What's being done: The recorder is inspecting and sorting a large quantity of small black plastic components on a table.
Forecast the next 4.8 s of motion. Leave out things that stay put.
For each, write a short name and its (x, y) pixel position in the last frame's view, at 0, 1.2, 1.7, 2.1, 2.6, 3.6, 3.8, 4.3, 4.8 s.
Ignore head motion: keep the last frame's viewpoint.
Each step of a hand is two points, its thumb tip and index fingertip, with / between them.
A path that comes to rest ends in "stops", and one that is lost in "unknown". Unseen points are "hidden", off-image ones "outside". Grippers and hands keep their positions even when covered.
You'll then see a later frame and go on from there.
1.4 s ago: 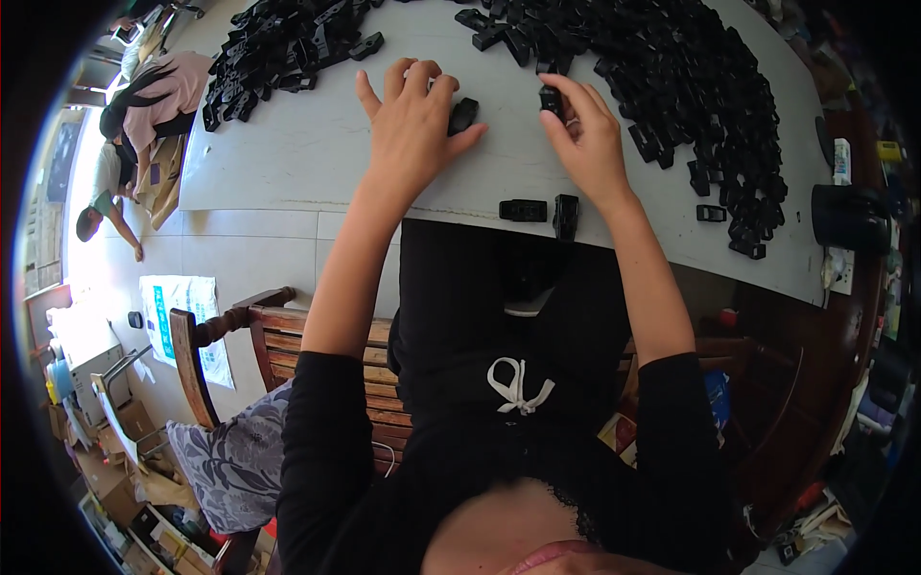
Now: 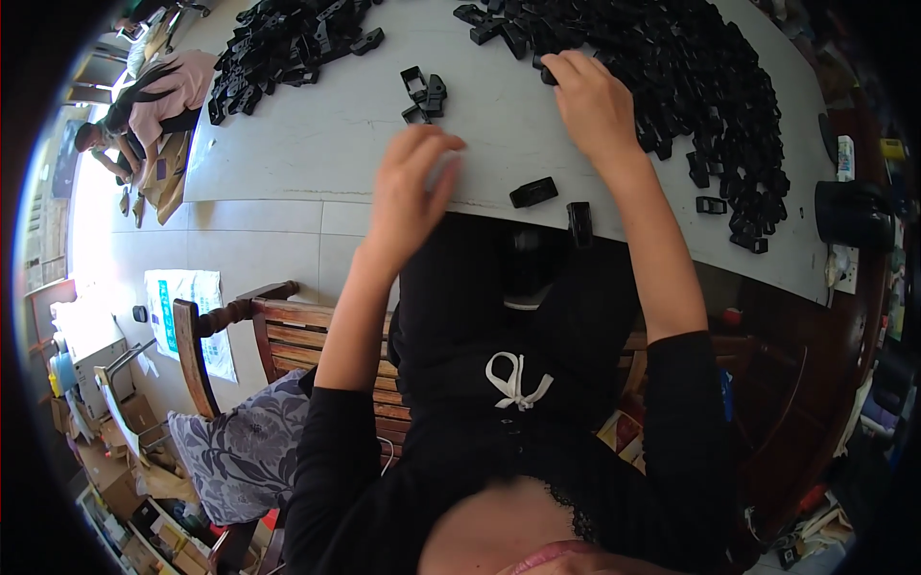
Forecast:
black plastic buckle: (416, 115) (500, 142) (503, 140) (502, 141) (511, 172) (507, 196) stops
black plastic buckle: (435, 95) (435, 95) (435, 95) (435, 95) (435, 95) (489, 128) (485, 128) (522, 178) (522, 178)
black plastic buckle: (414, 83) (414, 83) (414, 83) (414, 83) (414, 83) (414, 83) (414, 83) (414, 83) (437, 67)
black plastic insert: hidden hidden hidden hidden hidden hidden hidden (529, 36) (548, 106)
left hand: (462, 171)/(469, 149) (504, 155)/(506, 123) (510, 160)/(505, 127) (511, 160)/(507, 128) (506, 174)/(505, 146) (484, 142)/(476, 115) (487, 142)/(476, 107) (427, 104)/(431, 76) (459, 109)/(449, 92)
right hand: (558, 86)/(547, 62) (528, 148)/(518, 131) (536, 152)/(519, 135) (541, 152)/(515, 134) (576, 122)/(537, 99) (517, 132)/(498, 107) (513, 140)/(494, 120) (529, 35)/(533, 18) (550, 118)/(547, 94)

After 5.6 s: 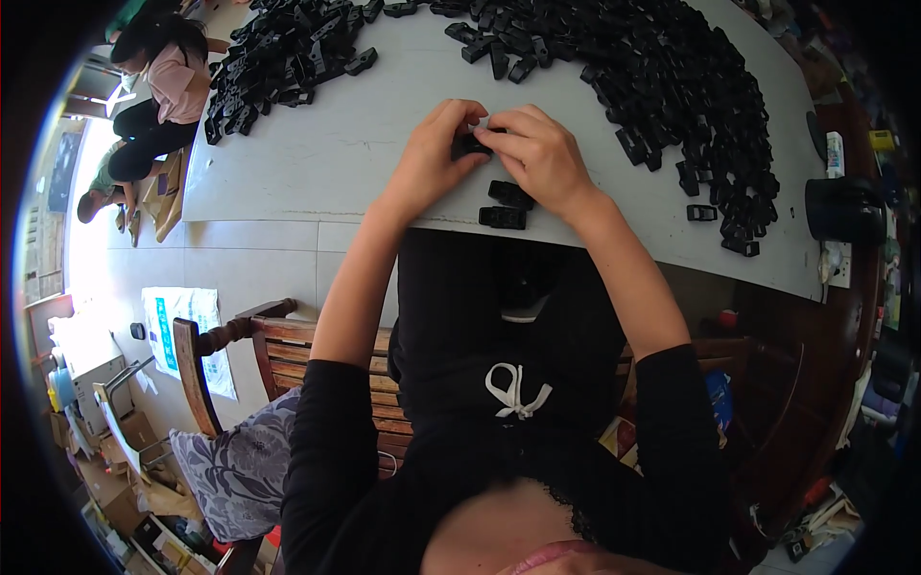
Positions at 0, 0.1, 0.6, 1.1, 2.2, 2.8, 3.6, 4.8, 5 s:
black plastic buckle: (469, 141) (469, 143) (504, 174) (504, 174) (504, 174) (504, 174) hidden hidden hidden
black plastic buckle: hidden hidden hidden (503, 71) (518, 156) (518, 156) hidden hidden hidden
black plastic insert: hidden hidden (523, 75) (544, 105) hidden hidden hidden hidden hidden
bunch of black plastic parts: hidden hidden hidden hidden (340, 47) (434, 95) (459, 113) stops
bunch of black plastic parts: hidden hidden hidden hidden (494, 23) (515, 90) (570, 107) stops
black plastic insert: hidden hidden hidden hidden hidden hidden hidden (566, 161) (545, 174)
left hand: (482, 158)/(483, 113) (481, 161)/(482, 116) (507, 72)/(485, 70) (493, 88)/(482, 78) (372, 53)/(344, 20) (472, 105)/(459, 60) (460, 178)/(469, 157) (515, 193)/(524, 157) (519, 199)/(524, 148)
right hand: (502, 149)/(481, 133) (517, 150)/(486, 138) (528, 83)/(520, 67) (544, 107)/(540, 83) (462, 52)/(468, 13) (485, 122)/(481, 85) (500, 293)/(492, 258) (569, 172)/(577, 154) (548, 182)/(545, 158)

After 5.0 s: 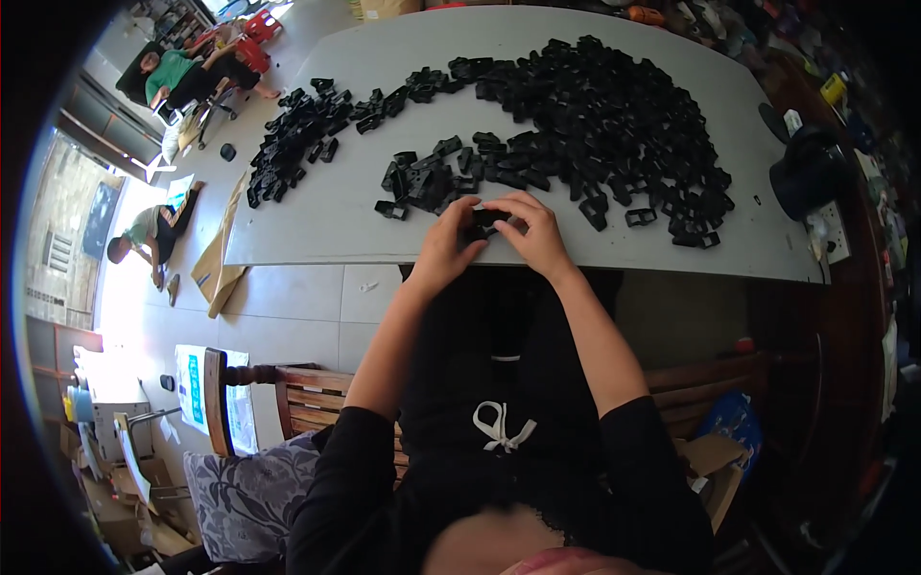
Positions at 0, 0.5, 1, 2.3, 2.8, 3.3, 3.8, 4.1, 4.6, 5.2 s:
black plastic buckle: (478, 224) (472, 236) (488, 258) hidden hidden hidden hidden hidden hidden hidden
black plastic buckle: hidden hidden hidden (453, 183) (453, 183) (453, 183) (453, 183) (463, 186) (469, 244) (491, 251)
black plastic insert: hidden hidden hidden hidden (450, 214) (450, 214) (457, 219) (504, 223) (477, 243) hidden
left hand: (482, 244)/(476, 200) (483, 251)/(479, 201) (484, 265)/(486, 223) (491, 243)/(487, 221) (485, 254)/(484, 239) (485, 273)/(486, 246) (433, 221)/(433, 211) (478, 210)/(458, 200) (479, 257)/(476, 232) (425, 219)/(432, 200)
right hand: (500, 224)/(491, 204) (498, 239)/(482, 227) (514, 215)/(512, 196) (525, 227)/(526, 213) (533, 240)/(535, 220) (506, 267)/(489, 251) (462, 221)/(461, 202) (508, 222)/(506, 202) (490, 246)/(475, 227) (531, 207)/(532, 190)

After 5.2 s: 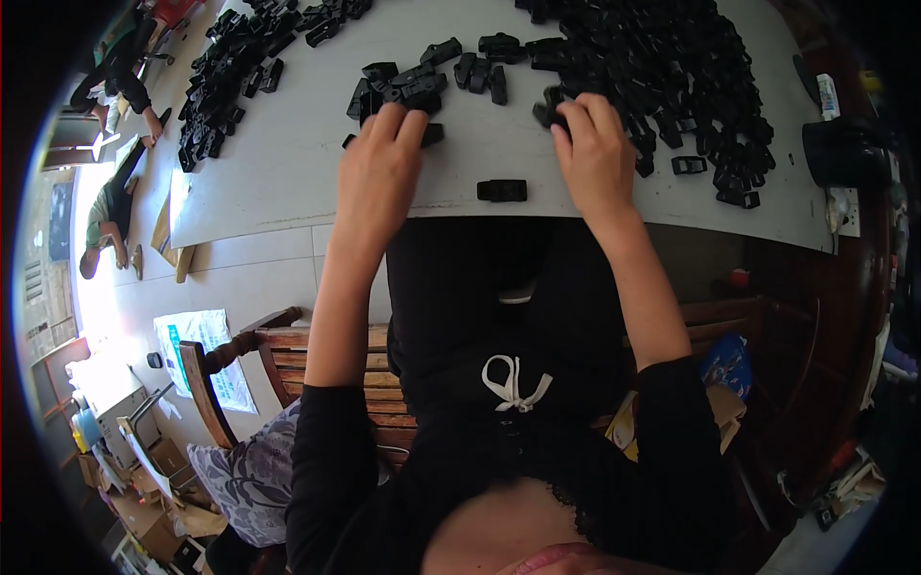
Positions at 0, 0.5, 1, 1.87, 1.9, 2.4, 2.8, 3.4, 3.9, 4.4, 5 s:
black plastic buckle: (429, 135) (481, 159) (461, 171) hidden hidden hidden hidden hidden hidden hidden hidden
black plastic buckle: hidden (527, 147) (527, 147) (509, 172) (508, 172) (496, 171) (501, 176) (501, 176) (501, 176) (501, 176) hidden
black plastic buckle: hidden (413, 122) (413, 122) (413, 122) (413, 122) (413, 122) (418, 119) (456, 162) (483, 187) stops
black plastic insert: (498, 85) (498, 85) (498, 85) (498, 85) (498, 85) (498, 85) (497, 81) (469, 155) hidden hidden hidden
black plastic buckle: (363, 148) (363, 148) (363, 148) (363, 148) (363, 148) (363, 148) (363, 148) (363, 148) (359, 152) (474, 145) (467, 150)
left hand: (410, 148)/(419, 124) (468, 175)/(465, 146) (464, 190)/(466, 160) (501, 188)/(505, 158) (501, 188)/(505, 159) (501, 193)/(505, 162) (401, 133)/(408, 116) (467, 174)/(471, 112) (352, 179)/(366, 143) (477, 158)/(472, 130) (482, 165)/(475, 136)
right hand: (554, 131)/(558, 110) (568, 117)/(555, 92) (487, 200)/(476, 166) (521, 173)/(532, 154) (521, 176)/(530, 154) (520, 190)/(512, 164) (493, 87)/(511, 77) (489, 158)/(470, 146) (509, 182)/(498, 160) (554, 128)/(556, 108) (492, 168)/(488, 149)

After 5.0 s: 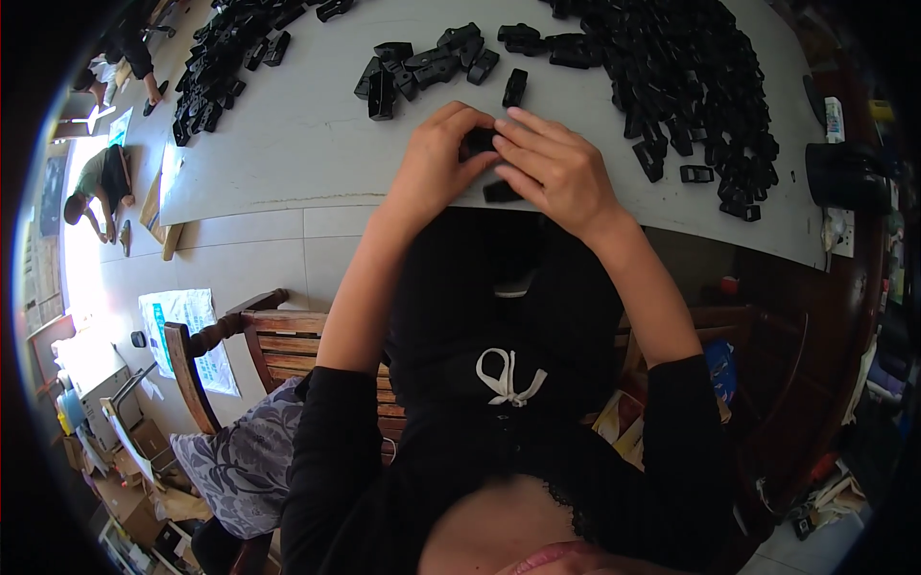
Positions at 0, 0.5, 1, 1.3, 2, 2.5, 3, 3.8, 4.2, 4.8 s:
black plastic buckle: (481, 141) (501, 191) stops
black plastic insert: (514, 88) (520, 89) (502, 129) hidden hidden hidden hidden hidden hidden hidden
black plastic buckle: hidden hidden (474, 127) (476, 130) (508, 162) stops
black plastic buckle: hidden hidden (437, 57) (437, 57) (459, 76) (470, 108) (467, 116) (540, 104) hidden hidden
black plastic insert: hidden hidden hidden hidden (492, 83) (524, 97) (477, 112) hidden hidden hidden
black plastic buckle: (381, 95) (381, 95) (381, 95) (381, 95) (381, 95) (381, 95) (381, 95) (439, 88) (479, 117) (472, 123)
left hand: (493, 157)/(489, 127) (460, 90)/(453, 68) (479, 139)/(471, 105) (483, 145)/(475, 103) (451, 91)/(442, 79) (466, 127)/(461, 102) (472, 134)/(465, 76) (429, 102)/(422, 93) (479, 135)/(470, 87) (474, 137)/(475, 86)
right hand: (505, 161)/(502, 142) (515, 96)/(522, 73) (515, 131)/(504, 112) (503, 136)/(488, 121) (503, 86)/(492, 70) (523, 102)/(522, 79) (491, 116)/(475, 99) (561, 69)/(552, 47) (488, 112)/(510, 93) (488, 136)/(498, 114)

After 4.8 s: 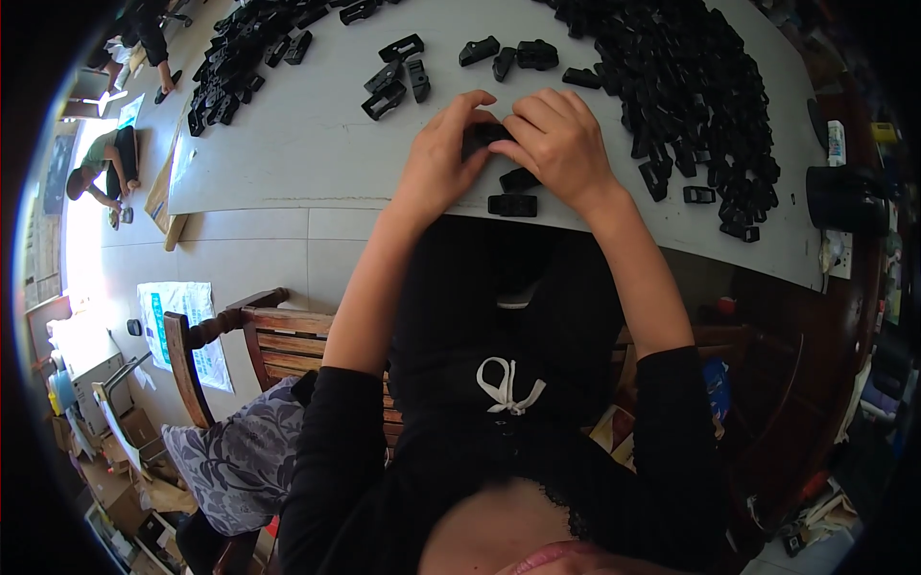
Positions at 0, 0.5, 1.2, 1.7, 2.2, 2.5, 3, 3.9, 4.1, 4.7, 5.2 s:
black plastic buckle: (486, 135) (489, 135) (533, 172) stops
black plastic buckle: (384, 99) (384, 99) (449, 104) (506, 113) (499, 119) (492, 121) (496, 143) (503, 149) stops
black plastic insert: (581, 78) (581, 78) (561, 93) (547, 104) (514, 127) hidden hidden hidden hidden hidden hidden
black plastic buckle: (417, 79) (417, 79) (417, 79) (417, 79) (417, 79) (417, 79) (436, 86) (468, 110) (474, 115) (495, 139) (495, 139)
black plastic buckle: (383, 76) (383, 76) (383, 76) (383, 76) (383, 76) (383, 76) (383, 76) (383, 76) (393, 81) (417, 94) (487, 104)
black plastic insert: hidden hidden hidden hidden hidden hidden hidden (536, 49) (536, 49) (537, 58) (513, 98)
left hand: (486, 149)/(490, 99) (486, 151)/(487, 102) (430, 85)/(410, 73) (482, 134)/(482, 119) (483, 141)/(484, 96) (481, 144)/(485, 100) (439, 93)/(419, 100) (476, 127)/(467, 85) (425, 99)/(414, 69) (423, 100)/(412, 96) (478, 123)/(473, 84)
right hand: (500, 149)/(511, 128) (497, 151)/(506, 117) (547, 102)/(542, 78) (553, 97)/(559, 85) (514, 134)/(503, 111) (503, 152)/(494, 123) (506, 152)/(498, 122) (490, 120)/(475, 101) (493, 138)/(481, 112) (550, 65)/(528, 47) (512, 114)/(505, 86)

